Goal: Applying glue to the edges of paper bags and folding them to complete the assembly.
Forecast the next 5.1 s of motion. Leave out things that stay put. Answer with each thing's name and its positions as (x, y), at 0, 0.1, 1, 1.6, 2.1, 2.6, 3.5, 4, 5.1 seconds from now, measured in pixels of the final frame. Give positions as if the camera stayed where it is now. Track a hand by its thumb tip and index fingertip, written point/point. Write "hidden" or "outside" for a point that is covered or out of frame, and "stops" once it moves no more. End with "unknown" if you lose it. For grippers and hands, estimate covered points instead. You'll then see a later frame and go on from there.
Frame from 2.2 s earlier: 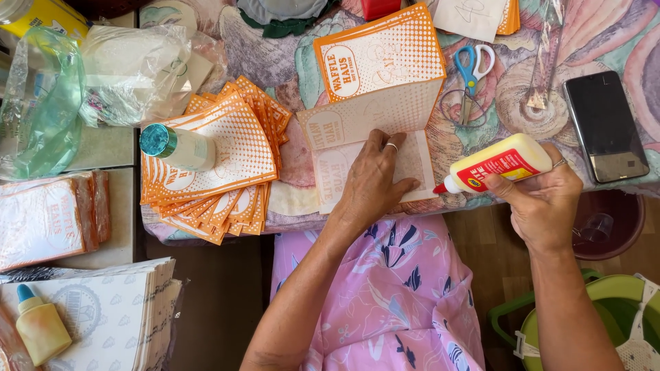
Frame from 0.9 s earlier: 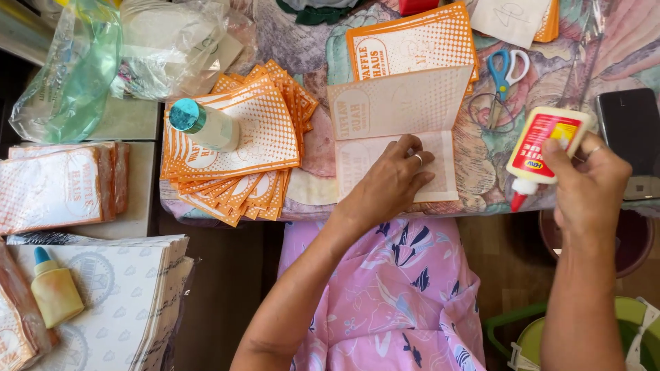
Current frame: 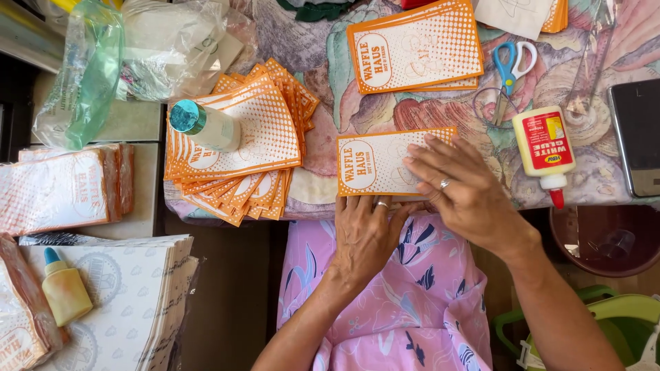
left hand: (417, 203)/(392, 200) (409, 207)/(386, 197) (350, 200)/(332, 175) (345, 195)/(348, 188) (344, 196)/(349, 191) (345, 196)/(350, 190) (346, 197)/(351, 191) (320, 207)/(345, 188) (354, 190)/(345, 196)
right hand: (420, 183)/(406, 162) (410, 185)/(397, 163) (414, 183)/(400, 167) (417, 184)/(399, 165) (417, 184)/(400, 164) (453, 201)/(448, 195) (460, 196)/(452, 189) (448, 193)/(449, 189) (435, 192)/(443, 163)

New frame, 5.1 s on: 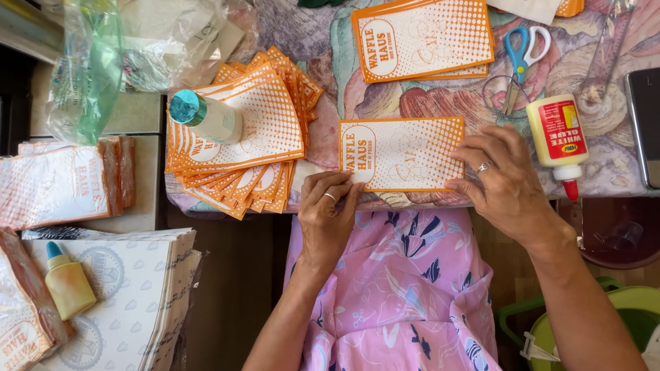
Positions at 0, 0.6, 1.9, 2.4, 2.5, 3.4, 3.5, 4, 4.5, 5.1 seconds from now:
small bottle with teal cap: (208, 117) (208, 117) (208, 117) (208, 117) (208, 117) (109, 131) (164, 113) (216, 117) stops
orange and white Waffle Haus paper bag: (402, 155) (400, 155) (404, 155) (402, 156) (401, 157) (239, 112) (232, 122) (238, 124) stops
orange and white Waffle Haus paper bag: (423, 38) (423, 38) (423, 38) (423, 38) (423, 38) (423, 38) (423, 38) (421, 33) (407, 151) (409, 146)
left hand: (361, 182)/(351, 189) (467, 175)/(468, 131) (412, 161)/(376, 118) (333, 189)/(330, 139) (320, 196)/(332, 155) (157, 122)/outside (197, 112)/(78, 116) (240, 132)/(167, 133) (399, 185)/(397, 184) (390, 178)/(389, 180)
right hand: (444, 184)/(453, 154) (471, 184)/(451, 129) (451, 185)/(457, 122) (452, 186)/(453, 122) (458, 190)/(456, 113) (266, 148)/(235, 110) (241, 187)/(236, 126) (443, 78)/(429, 70) (424, 187)/(412, 180) (512, 176)/(494, 165)

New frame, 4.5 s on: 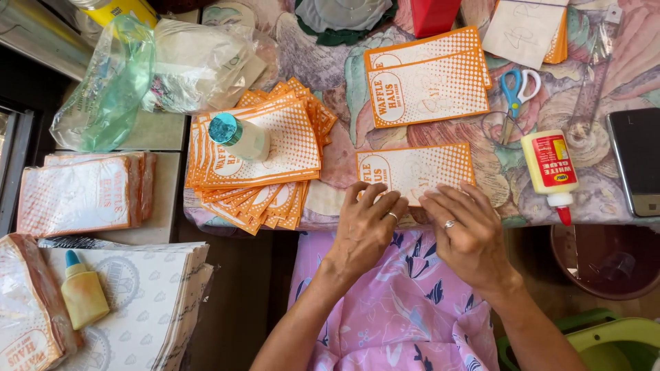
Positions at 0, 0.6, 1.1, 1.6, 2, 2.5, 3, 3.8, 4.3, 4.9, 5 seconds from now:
white glue bottle with red nozzle: (550, 166) (550, 166) (550, 166) (550, 166) (550, 166) (550, 166) (544, 167) (527, 150) (532, 163) (506, 199) (480, 205)
orange and white Waffle Haus paper bag: (416, 175) (417, 170) (417, 170) (415, 174) (413, 177) (416, 177) (411, 176) (410, 163) stops
left hand: (407, 206)/(405, 205) (398, 200)/(397, 202) (389, 196)/(395, 197) (389, 182)/(394, 186) (412, 199)/(423, 212) (430, 193)/(426, 200) (429, 187)/(441, 153) (450, 199)/(439, 144) (450, 201)/(437, 145) (433, 173)/(445, 154) (435, 170)/(444, 154)
right hand: (431, 209)/(419, 202) (511, 201)/(494, 190) (511, 203)/(495, 189) (484, 199)/(457, 194) (481, 191)/(447, 161) (492, 200)/(481, 187) (529, 177)/(561, 152) (508, 156)/(537, 148) (515, 171)/(548, 159) (493, 206)/(519, 200) (470, 212)/(495, 205)

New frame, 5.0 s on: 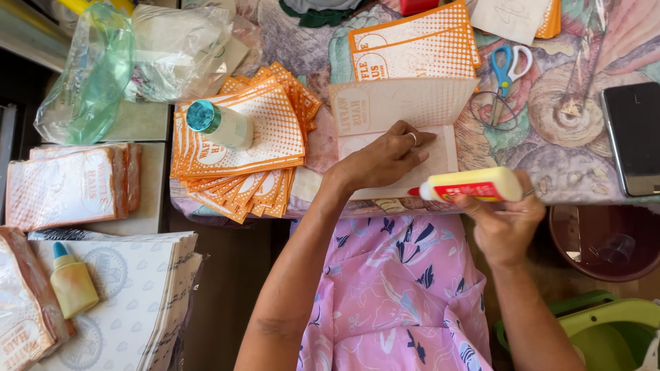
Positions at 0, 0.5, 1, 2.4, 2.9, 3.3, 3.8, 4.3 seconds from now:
white glue bottle with red nozzle: (470, 187) (410, 187) (552, 138) (547, 140) stops
orange and white Waffle Haus paper bag: (397, 141) (399, 134) (403, 157) (400, 160) (399, 161) (401, 161) (400, 161) (382, 171)
left hand: (425, 152)/(434, 136) (421, 140)/(430, 142) (436, 189)/(445, 178) (360, 197)/(364, 192) (370, 200)/(364, 198) (464, 199)/(440, 147) (340, 173)/(327, 132) (237, 122)/(152, 116)
right hand: (460, 194)/(486, 187) (400, 201)/(424, 183) (544, 127)/(561, 113) (449, 188)/(450, 186) (455, 192)/(444, 128) (461, 191)/(443, 129) (451, 192)/(441, 127) (435, 187)/(392, 171)

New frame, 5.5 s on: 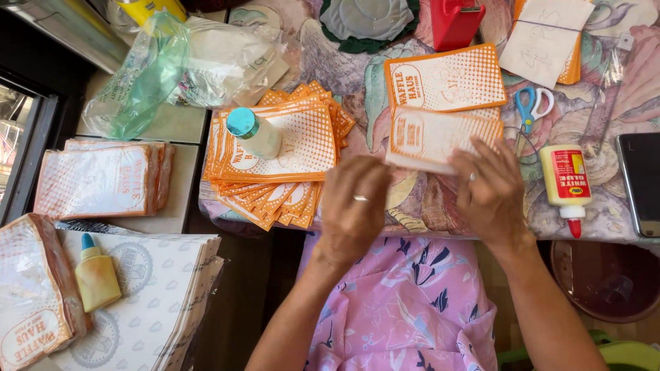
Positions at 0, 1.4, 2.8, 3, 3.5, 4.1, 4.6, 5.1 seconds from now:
white glue bottle with red nozzle: (566, 179) (566, 180) (552, 178) (557, 196) (493, 207) (541, 197) (576, 187) (576, 187)
orange and white Waffle Haus paper bag: (444, 140) (432, 178) (433, 160) (432, 160) (433, 168) (433, 158) (444, 178) (438, 180)
left hand: (392, 173)/(394, 169) (442, 192)/(453, 172) (467, 195)/(461, 151) (466, 195)/(461, 152) (451, 170)/(438, 178) (444, 159)/(460, 152) (439, 234)/(441, 230) (395, 172)/(405, 153)
right hand: (456, 164)/(450, 161) (556, 193)/(585, 170) (537, 186)/(574, 176) (542, 206)/(573, 193) (484, 215)/(513, 208) (542, 210)/(577, 183) (581, 183)/(590, 178) (470, 191)/(461, 175)

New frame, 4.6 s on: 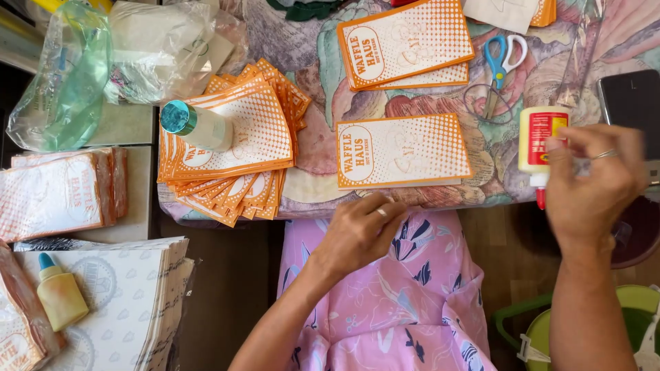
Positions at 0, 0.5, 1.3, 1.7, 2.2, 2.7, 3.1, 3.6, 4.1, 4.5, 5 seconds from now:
left hand: (404, 213)/(405, 208) (356, 149)/(365, 127) (361, 149)/(362, 122) (360, 149)/(361, 123) (361, 149)/(362, 124) (361, 149)/(362, 123) (361, 149)/(363, 124) (361, 149)/(363, 124) (345, 148)/(362, 137) (329, 162)/(346, 123) (427, 158)/(414, 111)
right hand: (556, 138)/(564, 132) (437, 161)/(425, 145) (434, 160)/(427, 138) (434, 159)/(427, 138) (465, 172)/(451, 167) (457, 177)/(450, 166) (455, 177)/(450, 165) (457, 177)/(445, 165) (442, 183)/(440, 159) (444, 181)/(443, 120) (445, 181)/(439, 121)

